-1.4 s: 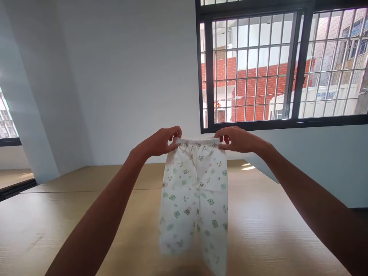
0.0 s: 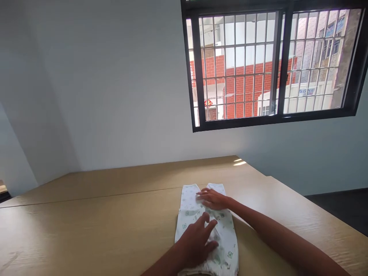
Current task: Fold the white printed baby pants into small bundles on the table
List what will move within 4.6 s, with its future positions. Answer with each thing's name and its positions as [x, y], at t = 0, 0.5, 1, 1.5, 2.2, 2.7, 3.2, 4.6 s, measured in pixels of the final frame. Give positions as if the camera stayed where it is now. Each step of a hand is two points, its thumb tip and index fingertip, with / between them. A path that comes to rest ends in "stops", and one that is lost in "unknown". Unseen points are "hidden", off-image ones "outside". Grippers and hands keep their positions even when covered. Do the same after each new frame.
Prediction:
white printed baby pants: [206, 220] [199, 237] [201, 235] [201, 235] [202, 231] [203, 227] [204, 207] [206, 224]
left hand: [217, 250]/[218, 224] [161, 250]/[176, 216] [182, 243]/[185, 223] [179, 233]/[177, 227] [177, 218]/[177, 219] [165, 218]/[169, 220] [162, 195]/[163, 192] [200, 239]/[200, 215]
right hand: [204, 203]/[197, 200] [222, 226]/[217, 217] [220, 227]/[211, 214] [220, 225]/[212, 217] [220, 210]/[220, 214] [223, 216]/[226, 214] [236, 191]/[238, 195] [218, 234]/[209, 209]

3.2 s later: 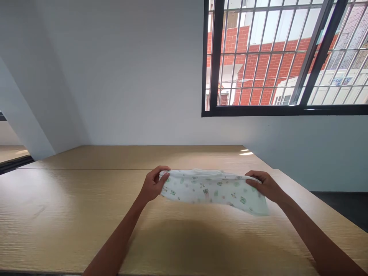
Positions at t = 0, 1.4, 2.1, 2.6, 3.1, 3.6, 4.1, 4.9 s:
white printed baby pants: [210, 189] [208, 204] [212, 201] [213, 202] [216, 201] [219, 210] [202, 214] [202, 211]
left hand: [169, 174]/[169, 171] [202, 216]/[203, 196] [187, 201]/[190, 202] [188, 201]/[192, 202] [191, 208]/[194, 205] [198, 206]/[201, 209] [187, 184]/[196, 195] [195, 220]/[200, 215]
right hand: [245, 179]/[245, 183] [220, 214]/[212, 191] [237, 195]/[239, 193] [240, 196]/[244, 195] [242, 188]/[242, 185] [237, 174]/[234, 174] [189, 185]/[190, 185] [209, 212]/[201, 206]

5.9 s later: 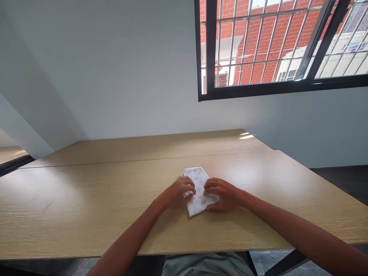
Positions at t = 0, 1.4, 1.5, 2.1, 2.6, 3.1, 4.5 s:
white printed baby pants: [199, 192] [197, 181] [197, 180] [199, 183] [202, 188] [204, 201] [203, 190]
left hand: [192, 195]/[196, 196] [191, 187]/[189, 187] [191, 184]/[188, 185] [192, 187]/[193, 187] [193, 185]/[194, 186] [195, 190]/[195, 192] [205, 216]/[213, 193]
right hand: [209, 210]/[205, 199] [214, 191]/[205, 190] [213, 187]/[208, 188] [209, 179]/[213, 183] [212, 183]/[208, 180] [209, 187]/[207, 191] [209, 181]/[209, 184]

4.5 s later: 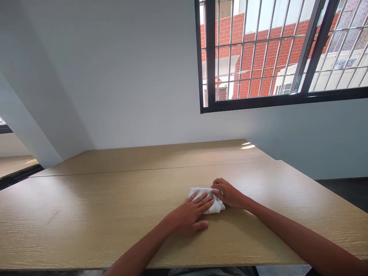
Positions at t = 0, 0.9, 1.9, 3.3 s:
white printed baby pants: [207, 199] [204, 193] stops
left hand: [209, 225]/[217, 202] [195, 207]/[205, 200] [195, 190]/[197, 180] [194, 199]/[200, 188]
right hand: [212, 190]/[212, 193] [211, 207]/[216, 209] [214, 204]/[209, 200] [214, 197]/[209, 195]

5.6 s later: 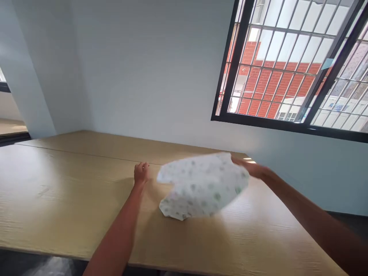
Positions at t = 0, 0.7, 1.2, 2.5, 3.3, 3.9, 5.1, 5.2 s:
white printed baby pants: [204, 186] [245, 231] [233, 217] [219, 211] [214, 215] [210, 210] [203, 196] [204, 195]
left hand: [147, 163]/[149, 167] [207, 238]/[201, 224] [199, 219]/[193, 212] [203, 216]/[205, 202] [197, 211]/[208, 193] [199, 205]/[199, 194] [201, 224]/[202, 205] [201, 224]/[203, 205]
right hand: [230, 171]/[224, 161] [259, 202]/[254, 198] [224, 190]/[218, 185] [228, 198]/[224, 192] [232, 215]/[219, 202] [228, 201]/[225, 187] [237, 201]/[226, 194] [240, 198]/[227, 191]

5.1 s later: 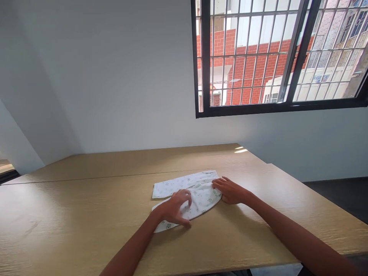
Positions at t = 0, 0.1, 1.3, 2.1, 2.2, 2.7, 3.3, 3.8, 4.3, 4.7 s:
left hand: [189, 227]/[189, 207] [189, 226]/[191, 207] [165, 190]/[167, 190] [167, 191]/[170, 178] [167, 196]/[171, 189] [161, 197]/[169, 191] [159, 202]/[170, 189] [164, 195]/[169, 189] [161, 199]/[168, 188] [191, 198]/[194, 187]
right hand: [226, 195]/[214, 190] [229, 191]/[216, 186] [229, 187]/[225, 187] [223, 179]/[220, 176] [223, 180]/[220, 175] [225, 181]/[221, 179] [226, 182]/[221, 180] [229, 183]/[222, 184] [224, 187]/[220, 186] [212, 189]/[209, 182]

